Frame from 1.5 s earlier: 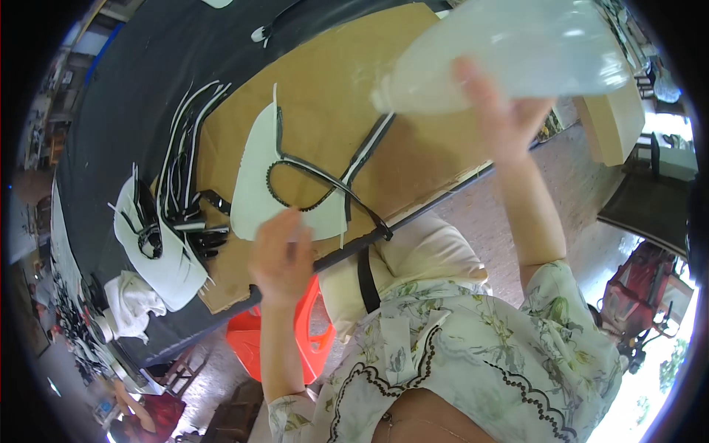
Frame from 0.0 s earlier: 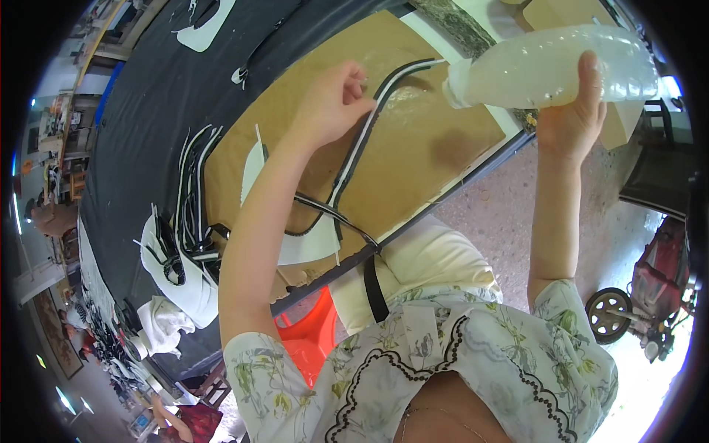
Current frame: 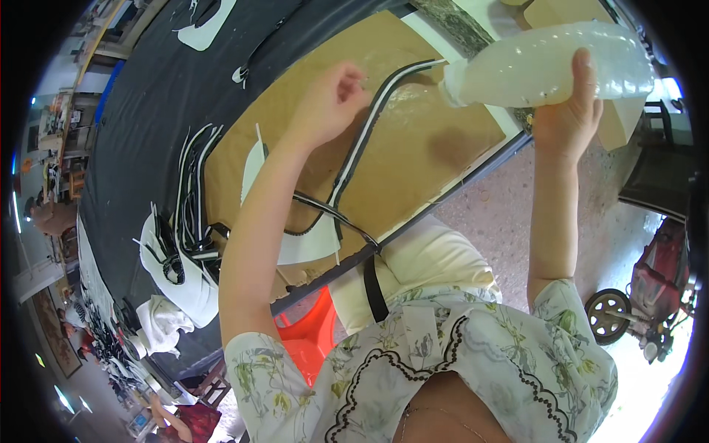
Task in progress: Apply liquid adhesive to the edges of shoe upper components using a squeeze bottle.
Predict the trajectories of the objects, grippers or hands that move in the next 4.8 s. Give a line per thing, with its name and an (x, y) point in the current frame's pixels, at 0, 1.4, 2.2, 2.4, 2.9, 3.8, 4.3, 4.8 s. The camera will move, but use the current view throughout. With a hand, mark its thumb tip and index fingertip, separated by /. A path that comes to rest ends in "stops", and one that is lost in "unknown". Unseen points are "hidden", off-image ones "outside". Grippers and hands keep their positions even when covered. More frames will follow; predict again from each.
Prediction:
translucent plastic glue bottle: (545, 66) (437, 5) (386, 71) (334, 128) (367, 129) (407, 130) (582, 128) (624, 189)
white shoe upper with black straps: (286, 241) (260, 212) (260, 220) (259, 224) (255, 232) (258, 242) (264, 221) (205, 16)
left hand: (362, 96)/(357, 78) (310, 256)/(301, 238) (316, 253)/(303, 239) (314, 253)/(304, 239) (305, 198)/(303, 193) (260, 197)/(263, 200) (269, 236)/(228, 210) (179, 6)/outside
right hand: (587, 60)/(578, 42) (425, 12)/outside (346, 103)/(377, 50) (303, 184)/(321, 117) (330, 142)/(344, 115) (358, 151)/(391, 101) (578, 126)/(594, 116) (634, 197)/(636, 183)

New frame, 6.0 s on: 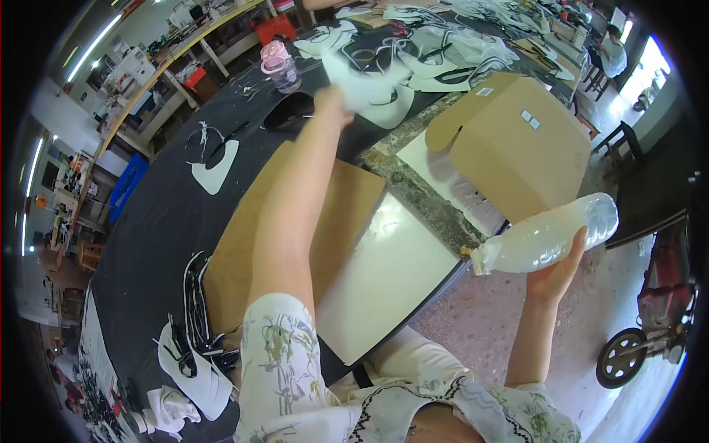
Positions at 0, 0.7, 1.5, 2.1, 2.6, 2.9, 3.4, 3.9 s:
translucent plastic glue bottle: (545, 236) (525, 226) (410, 227) (397, 221) (403, 282) (420, 271) (378, 310) (331, 262)
white shoe upper with black straps: (360, 80) (373, 108) (373, 108) (373, 108) hidden hidden hidden hidden
white shoe upper with black straps: hidden (195, 370) (195, 370) (187, 368) (145, 329) (291, 374) (256, 291) (267, 312)
brown cardboard sheet: (294, 238) (284, 263) (272, 310) (287, 312) stops
left hand: (341, 72)/(341, 78) (403, 255)/(405, 241) (305, 380)/(296, 372) (212, 360)/(194, 355) (218, 323)/(216, 311) (325, 366)/(325, 351) (242, 304)/(238, 282) (285, 310)/(286, 297)
right hand: (590, 234)/(567, 212) (557, 210)/(537, 193) (421, 199)/(391, 199) (396, 192)/(389, 193) (408, 249)/(388, 255) (426, 239)/(402, 239) (386, 259)/(339, 281) (355, 209)/(300, 229)

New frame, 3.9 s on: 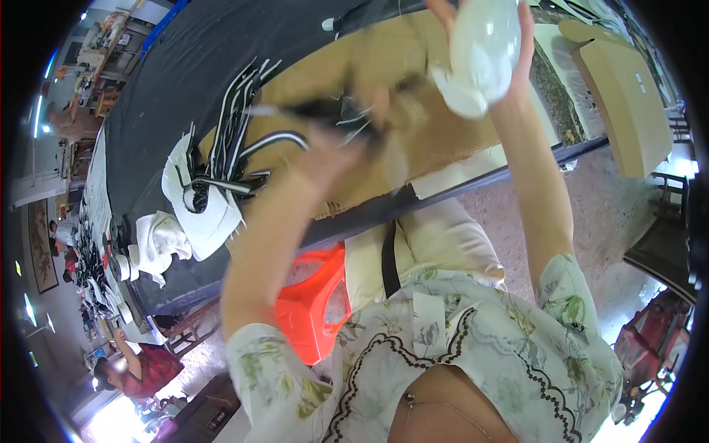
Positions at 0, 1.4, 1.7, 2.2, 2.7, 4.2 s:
translucent plastic glue bottle: (482, 50) (504, 79) (488, 84) (427, 40) (410, 29) outside
white shoe upper with black straps: (332, 113) (299, 179) (298, 183) (297, 189) (299, 187) (294, 181)
left hand: (374, 101)/(384, 84) (373, 170)/(375, 144) (374, 155)/(370, 119) (334, 143)/(319, 120) (351, 156)/(341, 129) (343, 153)/(340, 136)
right hand: (534, 13)/outside (536, 49)/(490, 43) (521, 56)/(498, 48) (389, 92)/(400, 46) (383, 69)/(404, 18) outside

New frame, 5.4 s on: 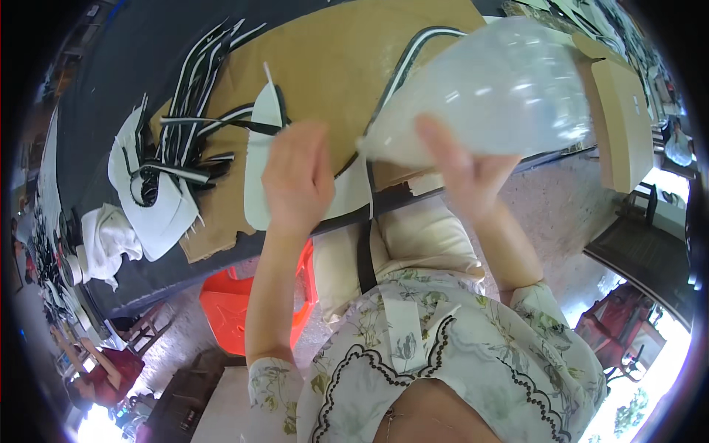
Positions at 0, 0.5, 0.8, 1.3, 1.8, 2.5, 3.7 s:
translucent plastic glue bottle: (487, 97) (463, 138) (515, 144) (460, 179) (402, 33) (398, 10) (431, 36)
white shoe upper with black straps: (261, 177) (269, 173) (265, 172) (259, 166) (276, 174) (285, 189) (277, 180)
left hand: (322, 145)/(322, 130) (341, 201)/(340, 187) (332, 187)/(333, 173) (315, 148)/(312, 138) (339, 174)/(324, 160) (240, 112)/(230, 96) (352, 172)/(341, 177)
right hand: (407, 137)/(429, 92) (390, 184)/(391, 163) (476, 162)/(496, 133) (438, 205)/(464, 165) outside outside outside

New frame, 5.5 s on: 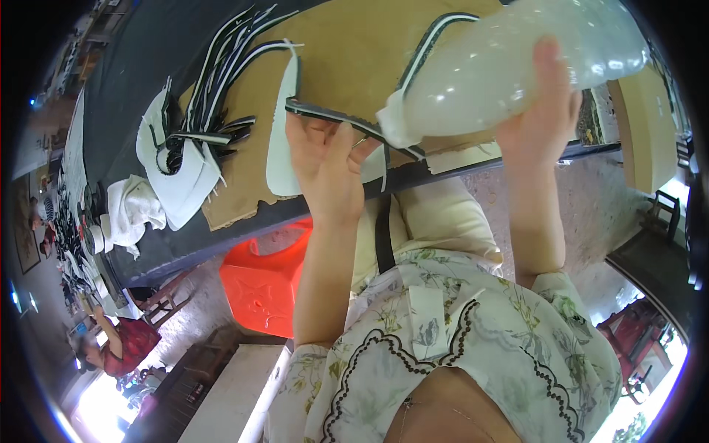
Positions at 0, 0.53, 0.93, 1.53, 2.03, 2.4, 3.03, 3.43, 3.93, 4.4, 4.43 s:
translucent plastic glue bottle: (510, 69) (527, 90) (527, 85) (554, 111) (609, 163) (626, 194) (635, 190) (615, 132) (607, 126) (618, 149) (616, 146)
white shoe upper with black straps: (282, 150) (285, 145) (289, 148) (271, 123) (280, 121) hidden outside stops
white shoe upper with black straps: hidden hidden hidden hidden hidden hidden hidden (152, 143) (141, 181) (159, 145) (157, 150)
left hand: (350, 126)/(320, 93) (343, 118)/(303, 90) (349, 116)/(289, 91) (346, 124)/(329, 100) (277, 153)/(265, 128) unknown
right hand: (529, 63)/(535, 40) (552, 91)/(553, 72) (547, 76)/(551, 62) (590, 112)/(586, 100) (630, 171)/(622, 159) (644, 210)/(638, 197) (657, 209)/(650, 192) (648, 144)/(632, 115) (652, 138)/(633, 107) (654, 159)/(639, 132) (652, 157)/(637, 130)

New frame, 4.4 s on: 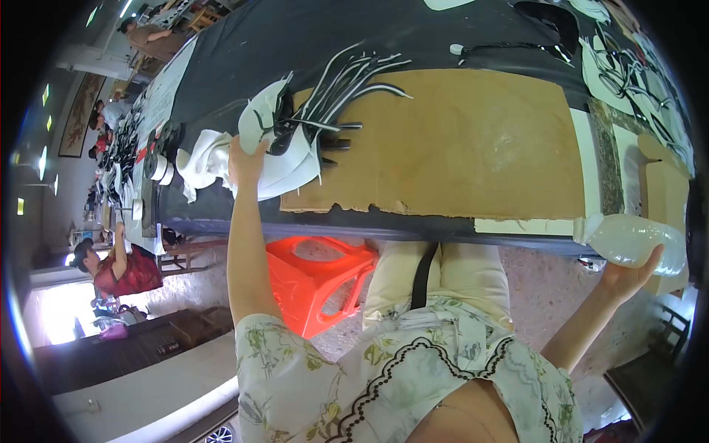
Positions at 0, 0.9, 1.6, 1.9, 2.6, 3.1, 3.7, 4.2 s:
translucent plastic glue bottle: (631, 241) (653, 259) (494, 74) (480, 72) (517, 102) (518, 108) (496, 112) (497, 113)
white shoe upper with black straps: (260, 124) hidden (421, 150) (419, 151) (420, 152) (411, 164) stops
right hand: (660, 251)/(653, 229) (682, 273)/(679, 247) (482, 58)/(506, 48) (445, 72)/(474, 54) (495, 100)/(503, 85) (538, 72)/(544, 69) (496, 74)/(499, 66) (497, 73)/(503, 61)

